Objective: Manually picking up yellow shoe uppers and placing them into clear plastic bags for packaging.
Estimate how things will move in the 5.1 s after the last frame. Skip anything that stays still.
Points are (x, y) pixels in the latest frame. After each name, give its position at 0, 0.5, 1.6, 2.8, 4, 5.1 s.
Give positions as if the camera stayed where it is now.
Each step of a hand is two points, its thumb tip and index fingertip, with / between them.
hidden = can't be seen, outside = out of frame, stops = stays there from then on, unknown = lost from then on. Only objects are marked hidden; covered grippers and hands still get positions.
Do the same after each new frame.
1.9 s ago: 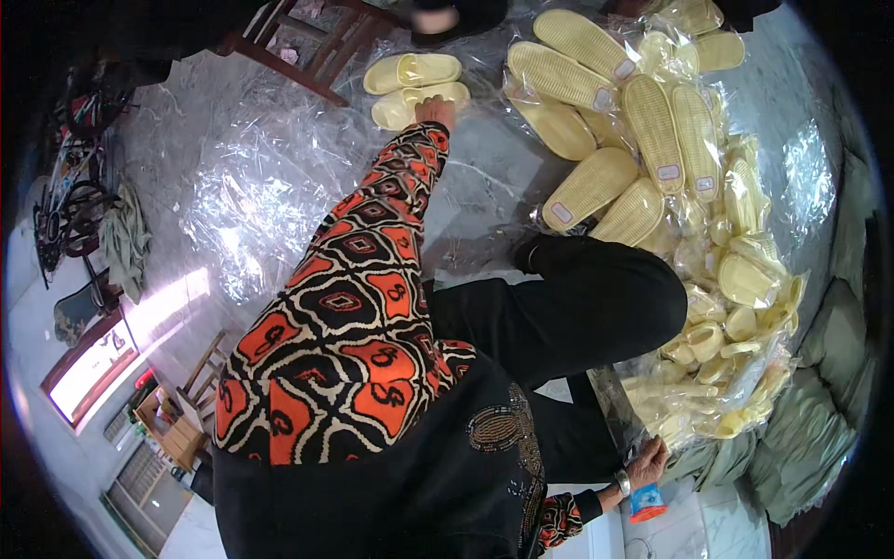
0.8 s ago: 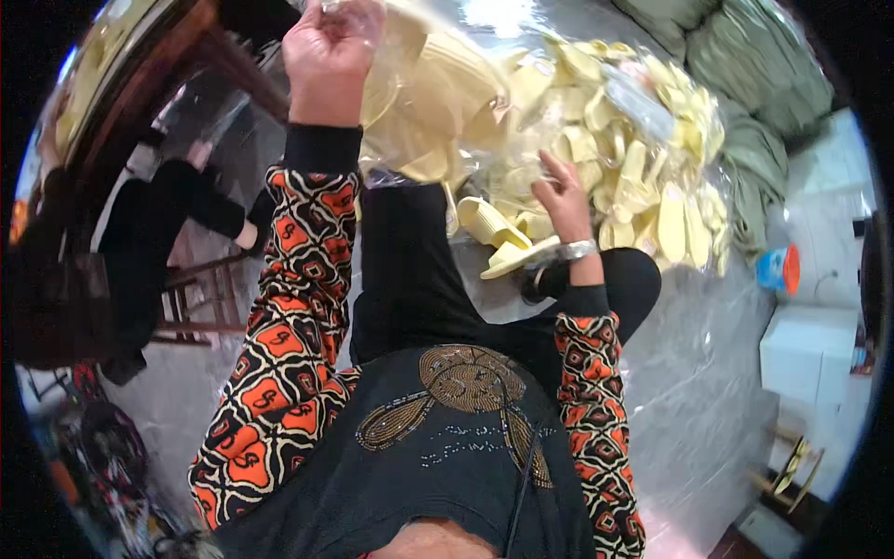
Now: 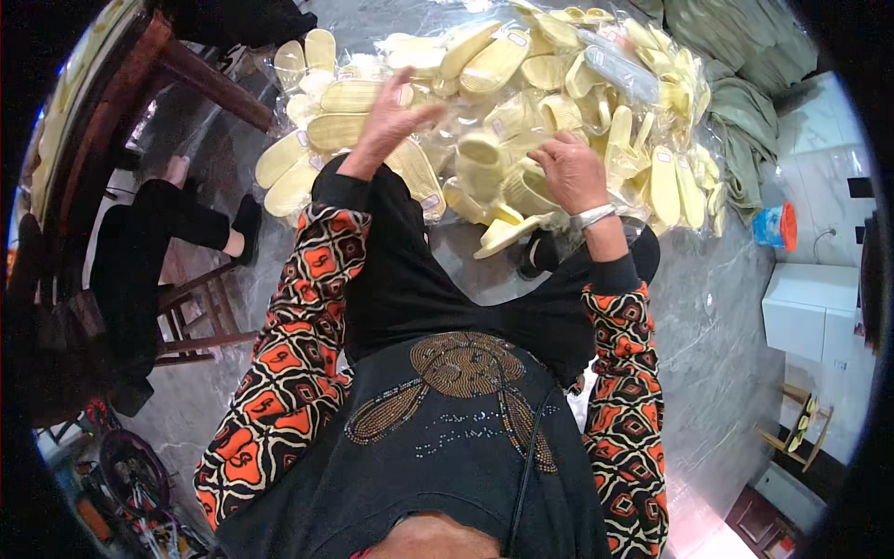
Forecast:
clear plastic bag: (489, 154) (507, 171) (513, 151) (529, 184) (678, 233) (596, 368)
yellow slipper: (531, 182) (517, 177) (502, 188) stops
yellow slipper: (479, 165) (452, 205) (467, 199) stops
left hand: (441, 106)/(410, 73) (471, 115)/(477, 126) (396, 73)/(413, 77) (478, 85)/(491, 86) (463, 104)/(456, 107) (461, 180)/(454, 174)
right hand: (537, 155)/(544, 159) (561, 187)/(567, 162) (626, 147)/(655, 156) (605, 148)/(578, 134) (756, 246)/(761, 242) (546, 405)/(549, 410)

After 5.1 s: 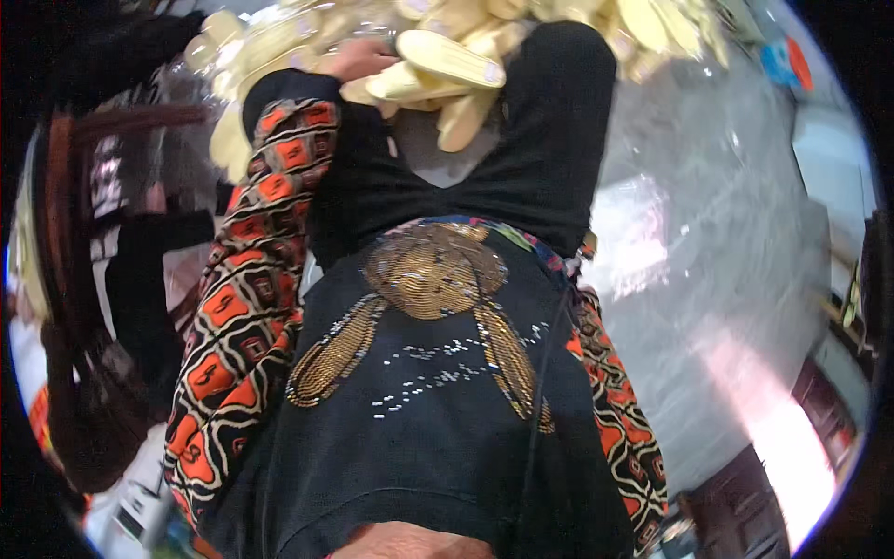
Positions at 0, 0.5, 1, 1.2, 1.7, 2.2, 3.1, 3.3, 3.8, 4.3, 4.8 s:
yellow slipper: (450, 59) (431, 69) (406, 59) (465, 79) hidden hidden hidden hidden hidden hidden hidden
yellow slipper: (405, 87) (398, 98) (374, 98) (429, 100) hidden hidden hidden hidden hidden hidden hidden
clear plastic bag: hidden (143, 177) (143, 177) (143, 177) (143, 177) (143, 177) (143, 177) (184, 44) (161, 52) outside outside
yellow slipper: hidden (274, 104) (274, 104) (274, 104) (274, 104) (274, 104) (274, 104) (296, 53) (291, 53) outside (441, 25)
yellow slipper: hidden hidden hidden hidden hidden hidden (322, 94) (317, 97) (306, 97) outside (438, 26)
left hand: (399, 62)/(391, 58) (401, 80)/(372, 83) (377, 107)/(375, 89) (455, 84)/(456, 71) unknown
right hand: (581, 278)/(585, 283) (672, 151)/(676, 149) (595, 11)/(596, 5) (649, 38)/(652, 36) outside/(609, 1) (623, 28)/(627, 25) (641, 27)/(642, 27) (642, 30)/(643, 31) (640, 26)/(642, 27) outside outside

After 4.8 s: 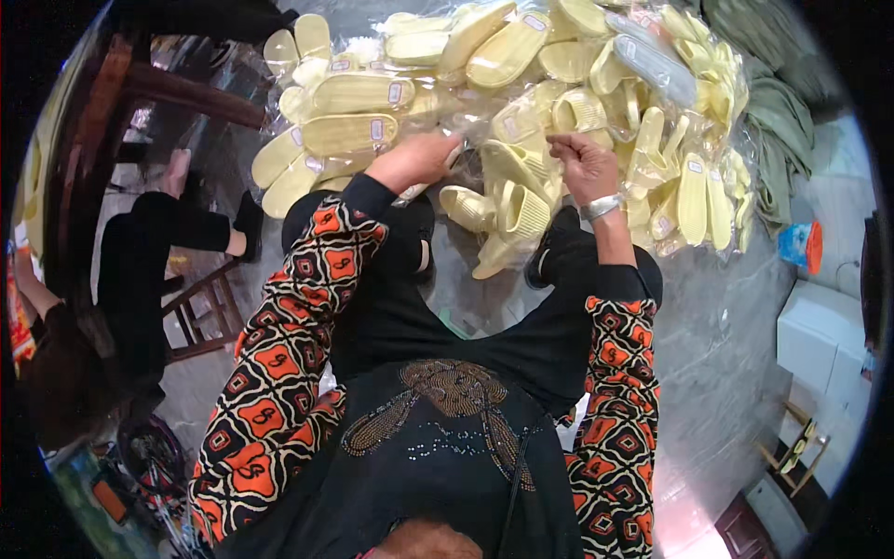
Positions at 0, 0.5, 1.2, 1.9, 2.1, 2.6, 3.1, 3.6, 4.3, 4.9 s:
clear plastic bag: (510, 182) (510, 189) (555, 151) (553, 169) (545, 174) (526, 227) (481, 173) (460, 165) (402, 181) (391, 182)
yellow slipper: (521, 210) (497, 186) (498, 151) (483, 176) (466, 187) stops
yellow slipper: (506, 168) (499, 217) (519, 185) (512, 221) stops
clear plastic bag: hidden hidden hidden hidden hidden (633, 150) (633, 150) (633, 150) (560, 88) (445, 161)
yellow slipper: hidden hidden hidden hidden hidden hidden (643, 137) (643, 137) (544, 75) (461, 142)
yellow slipper: hidden hidden hidden hidden hidden hidden hidden hidden (565, 122) (423, 158)
left hand: (447, 169)/(460, 144) (471, 121)/(475, 83) (445, 91)/(439, 76) (420, 87)/(415, 73) (409, 81)/(413, 73) (508, 196)/(514, 177) (436, 105)/(436, 98) (464, 121)/(452, 119) (399, 106)/(404, 92) (333, 80)/(335, 80)
right hand: (558, 145)/(551, 137) (587, 184)/(578, 175) (714, 177)/(716, 172) (723, 185)/(725, 180) (699, 183)/(703, 182) (570, 197)/(582, 162) (587, 224)/(585, 218) (623, 157)/(621, 144) (625, 46)/(633, 14) (500, 226)/(500, 230)

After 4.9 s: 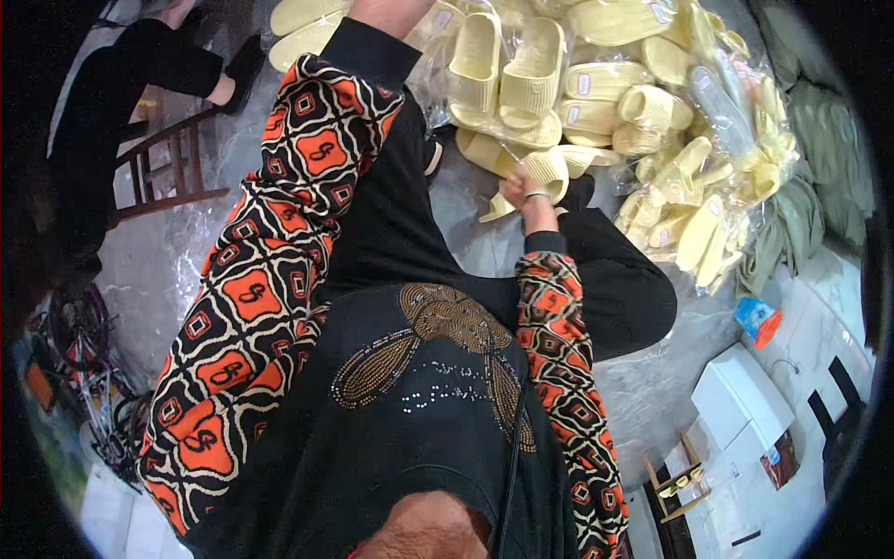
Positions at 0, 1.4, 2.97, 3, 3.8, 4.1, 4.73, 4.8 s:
clear plastic bag: (468, 84) (575, 160) (574, 196) (575, 200) (582, 230) (600, 231) (621, 219) (619, 218)
clear plastic bag: (510, 84) (581, 196) (579, 205) (578, 209) (584, 239) (601, 241) (625, 226) (623, 224)
yellow slipper: (531, 73) (569, 190) (498, 147) stops
yellow slipper: (475, 67) (545, 194) (484, 190) stops
left hand: outside outside (605, 133)/(603, 140) (604, 138)/(600, 144) (600, 170)/(622, 169) (607, 195)/(667, 201) (580, 239)/(590, 206) (575, 228)/(579, 205)
right hand: (516, 165)/(512, 169) (724, 177)/(709, 160) (660, 160)/(676, 145) (660, 164)/(675, 149) (680, 231)/(686, 237) (698, 227)/(698, 226) (705, 229)/(710, 229) (703, 226)/(707, 226)

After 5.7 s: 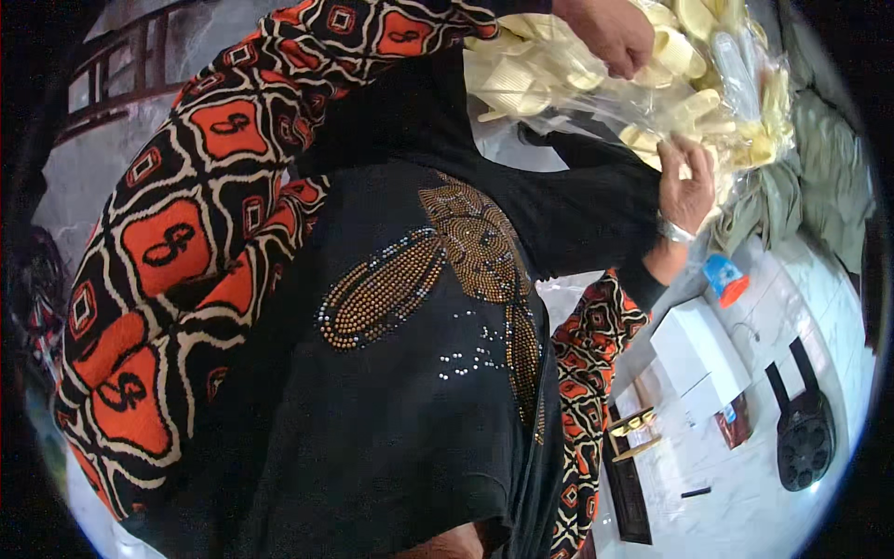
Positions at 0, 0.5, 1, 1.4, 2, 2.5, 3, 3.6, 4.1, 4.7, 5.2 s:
clear plastic bag: (594, 105) (575, 99) (601, 79) (627, 121) (658, 113) (672, 114) (661, 108) (650, 135) (659, 135) (650, 130) (658, 156)
clear plastic bag: (601, 109) (582, 102) (609, 87) (631, 130) (663, 119) (675, 121) (665, 114) (656, 143) (664, 143) (655, 138) (660, 161)
left hand: (623, 68)/(615, 58) (586, 78)/(579, 64) outside (673, 61)/(671, 50) outside outside outside (734, 58)/(729, 30) (754, 60)/(744, 54) (737, 88)/(750, 62) (669, 4)/outside
right hand: (665, 145)/(677, 136) (660, 132)/(656, 120) (668, 155)/(686, 134) (661, 156)/(741, 149) (734, 173)/(733, 166) (734, 196)/(734, 191) (739, 207)/(738, 204) (741, 218)/(742, 215) (736, 197)/(735, 195) (734, 176)/(730, 176) (741, 249)/(737, 246)

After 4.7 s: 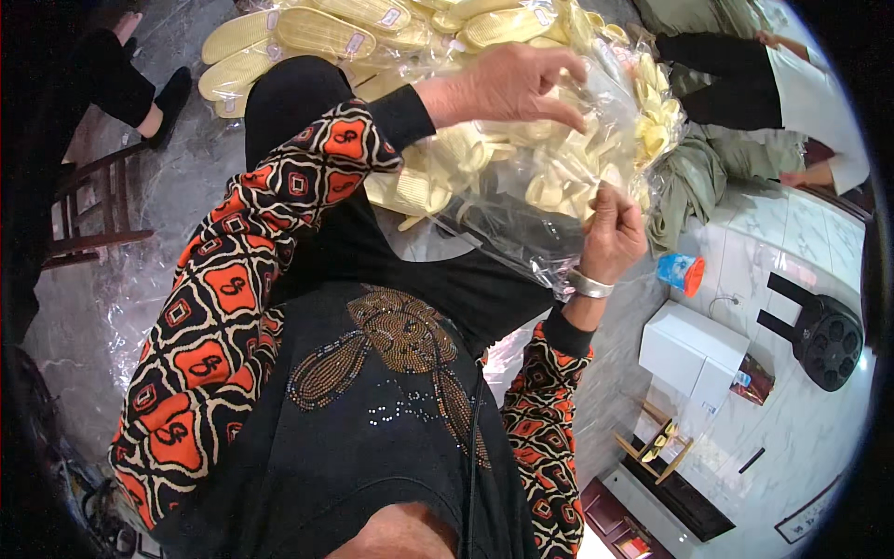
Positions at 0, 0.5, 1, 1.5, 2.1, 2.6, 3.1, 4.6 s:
clear plastic bag: (524, 189) (542, 206) (548, 342) (509, 344) (509, 344) (509, 344) hidden hidden
clear plastic bag: (531, 193) (545, 210) (550, 346) (509, 344) (509, 344) (509, 344) hidden hidden
bagged pair of yellow slippers: (492, 100) (492, 100) (492, 100) (492, 100) (492, 100) (492, 100) (506, 89) (547, 89)
left hand: (571, 113)/(575, 81) (507, 68)/(501, 65) (447, 99)/(444, 92) (422, 124)/(415, 119) (442, 143)/(441, 133) (438, 107)/(445, 95) (460, 116)/(471, 99) (470, 98)/(475, 82)
right hand: (602, 188)/(602, 189) (653, 243)/(650, 242) (495, 376)/(498, 383) (399, 369)/(401, 372) (439, 343)/(450, 344) (559, 249)/(563, 246) (489, 96)/(524, 87) (603, 108)/(606, 103)

